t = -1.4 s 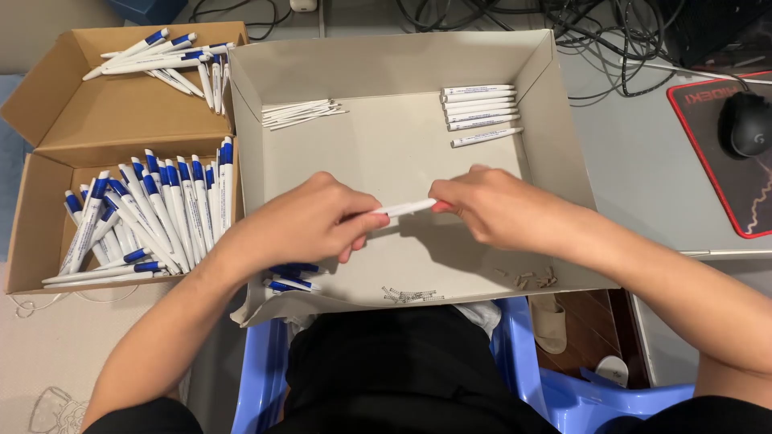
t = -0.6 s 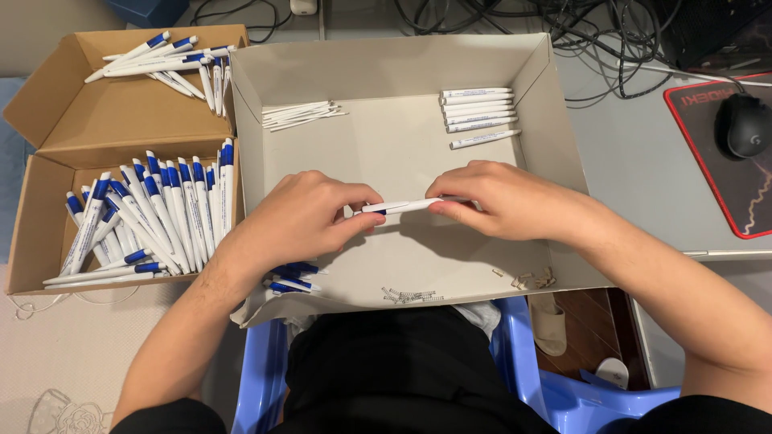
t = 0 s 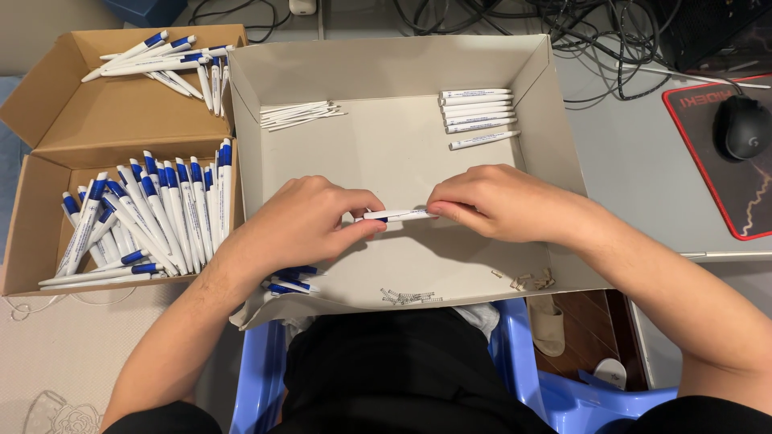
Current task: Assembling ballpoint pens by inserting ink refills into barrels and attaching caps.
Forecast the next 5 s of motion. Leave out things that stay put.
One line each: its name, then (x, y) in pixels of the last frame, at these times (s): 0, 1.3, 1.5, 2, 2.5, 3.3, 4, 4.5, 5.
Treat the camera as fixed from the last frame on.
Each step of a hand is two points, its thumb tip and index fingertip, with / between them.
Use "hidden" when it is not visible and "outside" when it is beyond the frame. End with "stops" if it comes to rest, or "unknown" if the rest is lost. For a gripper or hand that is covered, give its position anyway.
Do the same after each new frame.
right hand: (434, 204)/(446, 224) (436, 198)/(450, 222) (435, 207)/(447, 218) (438, 206)/(449, 223) (435, 208)/(435, 216) (435, 209)/(449, 225) (437, 212)/(440, 223) (433, 229)/(436, 209) (437, 214)/(440, 217)

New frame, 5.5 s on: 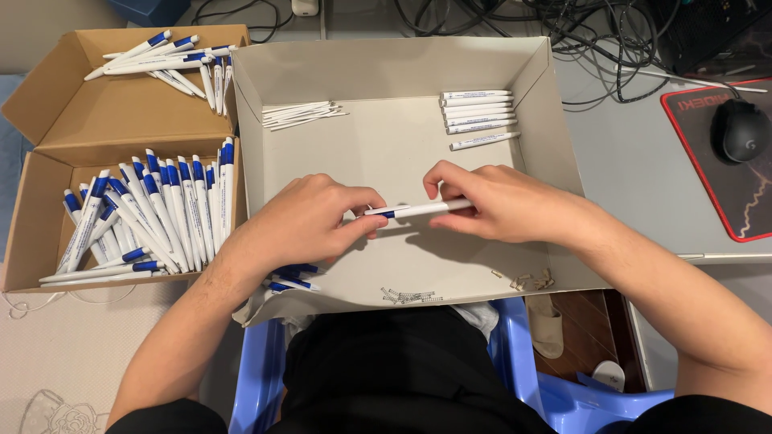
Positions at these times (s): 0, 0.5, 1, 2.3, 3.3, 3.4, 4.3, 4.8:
white pen barrel: (432, 207) (433, 208) (439, 197) (430, 195) (460, 177) (461, 176) (467, 96) (460, 96)
blue pen cap with white clip: (380, 213) (383, 214) (382, 211) (375, 199) (314, 192) (313, 191) (290, 181) (295, 183)
thin white ink refill: hidden hidden hidden (391, 204) (370, 192) (372, 191) (354, 175) (359, 179)
small metal spring: hidden hidden hidden hidden (411, 184) (412, 183) (408, 158) (410, 163)
left hand: (372, 219)/(376, 231) (372, 220)/(378, 226) (373, 221)/(377, 225) (371, 213)/(377, 196) (315, 204)/(328, 180) (312, 200)/(326, 178) (304, 189)/(305, 180) (310, 193)/(309, 184)
right hand: (439, 220)/(437, 203) (439, 214)/(438, 212) (444, 208)/(443, 199) (437, 196)/(426, 194) (465, 180)/(451, 177) (465, 179)/(450, 174) (476, 100)/(488, 102) (477, 106)/(486, 96)

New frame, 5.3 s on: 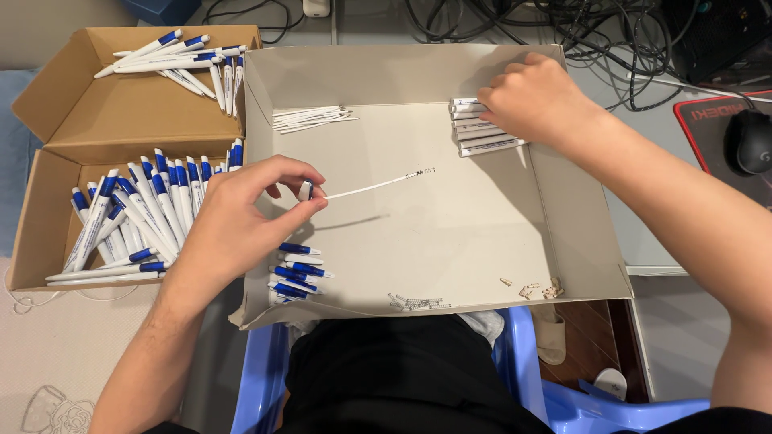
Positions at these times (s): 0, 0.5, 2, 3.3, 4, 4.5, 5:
blue pen cap with white clip: (306, 190) (312, 191) (303, 190) (285, 169) (300, 171) (378, 193) (379, 185)
thin white ink refill: (370, 187) (375, 188) (365, 189) (337, 155) (302, 121) hidden hidden
small metal spring: (423, 171) (428, 174) (413, 304) hidden hidden hidden hidden
left hand: (321, 199)/(321, 192) (327, 199)/(327, 187) (317, 198)/(318, 189) (300, 183)/(302, 157) (294, 190)/(291, 164) (361, 197)/(388, 174) (369, 186)/(379, 168)
right hand: (485, 111)/(508, 107) (451, 138)/(443, 161) (427, 307)/(430, 306) (366, 143)/(375, 148) (324, 123)/(343, 146) (383, 201)/(352, 196) (384, 206)/(360, 199)

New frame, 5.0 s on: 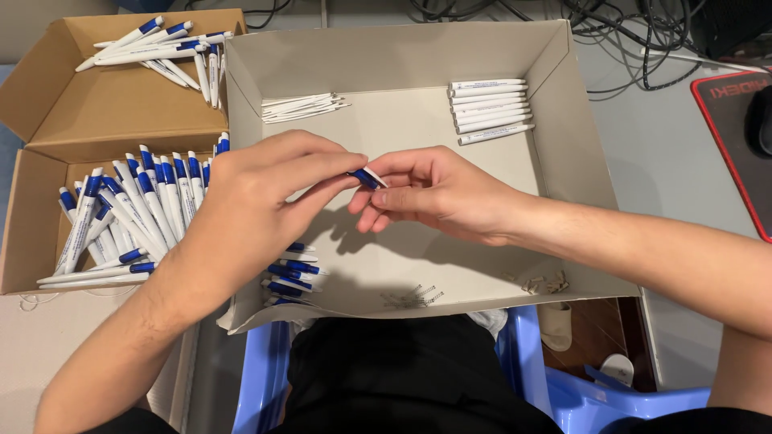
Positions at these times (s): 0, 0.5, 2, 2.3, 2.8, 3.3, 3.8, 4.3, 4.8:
blue pen cap with white clip: (367, 178) (347, 193) (295, 224) (289, 218) (289, 218) (289, 218) hidden hidden hidden
white pen barrel: hidden hidden hidden hidden hidden (178, 191) (412, 158) (421, 199) (419, 205)
blue pen cap with white clip: hidden hidden hidden hidden hidden (124, 130) (349, 184) (359, 207) (360, 207)
left hand: (353, 181)/(363, 161) (322, 205)/(339, 180) (284, 210)/(290, 203) (172, 110)/(175, 108) (178, 166)/(166, 163) (130, 111)/(103, 91) (352, 198)/(341, 194) (365, 217)/(371, 194) (361, 216)/(368, 207)
right hand: (372, 201)/(346, 194) (379, 203)/(351, 201) (507, 247)/(522, 245) (486, 241)/(501, 239) (473, 238)/(496, 244) (465, 215)/(475, 224) (453, 168)/(436, 157) (441, 200)/(429, 199) (444, 196)/(438, 215)

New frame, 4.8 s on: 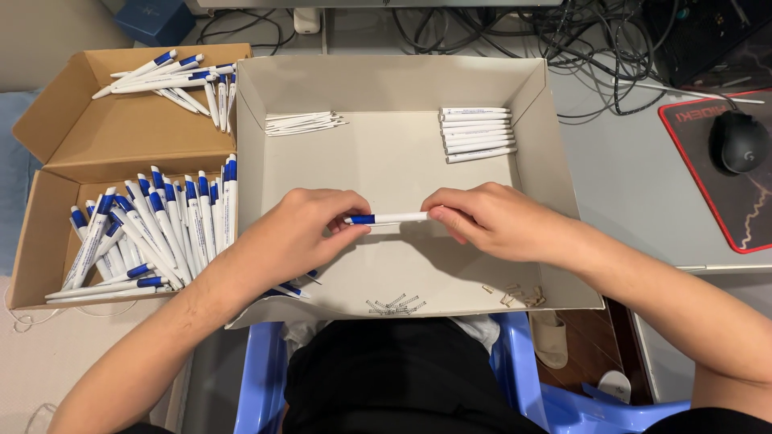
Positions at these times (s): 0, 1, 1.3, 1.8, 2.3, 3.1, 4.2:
left hand: (362, 227)/(368, 219) (362, 222)/(358, 223) (372, 229)/(365, 222) (369, 221)/(365, 219) (376, 225)/(363, 235) (366, 222)/(378, 211) (366, 224)/(379, 211)
right hand: (438, 208)/(433, 226) (440, 217)/(453, 236) (442, 213)/(455, 235) (439, 217)/(448, 234) (436, 212)/(457, 226) (436, 196)/(443, 214) (432, 208)/(434, 219)

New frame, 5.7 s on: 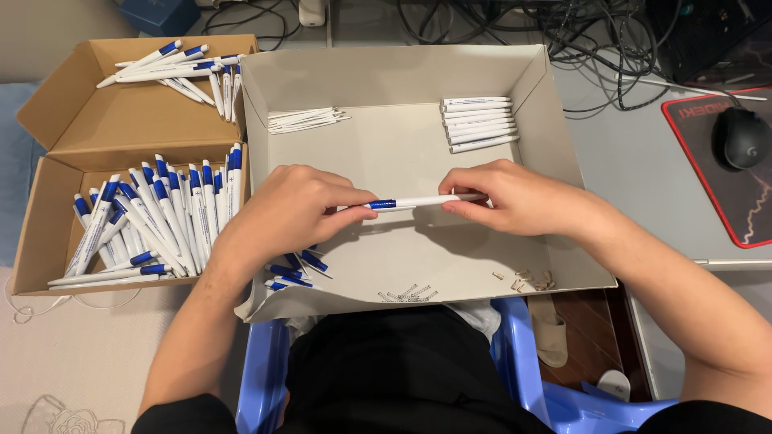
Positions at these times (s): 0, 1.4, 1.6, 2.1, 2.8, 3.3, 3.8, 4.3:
blue pen cap with white clip: (381, 205) (378, 202) (378, 202) (380, 202) (382, 204) (381, 204) (384, 202) (367, 195)
left hand: (368, 213)/(378, 207) (364, 208)/(378, 198) (363, 208)/(380, 199) (362, 211)/(380, 203) (364, 209)/(379, 200) (365, 209)/(380, 199) (366, 209)/(379, 198) (349, 200)/(370, 190)
right hand: (451, 201)/(450, 207) (449, 196)/(436, 197) (449, 191)/(453, 210) (448, 195)/(449, 211) (446, 208)/(438, 202) (443, 211)/(435, 205) (446, 212)/(439, 208) (450, 211)/(442, 207)

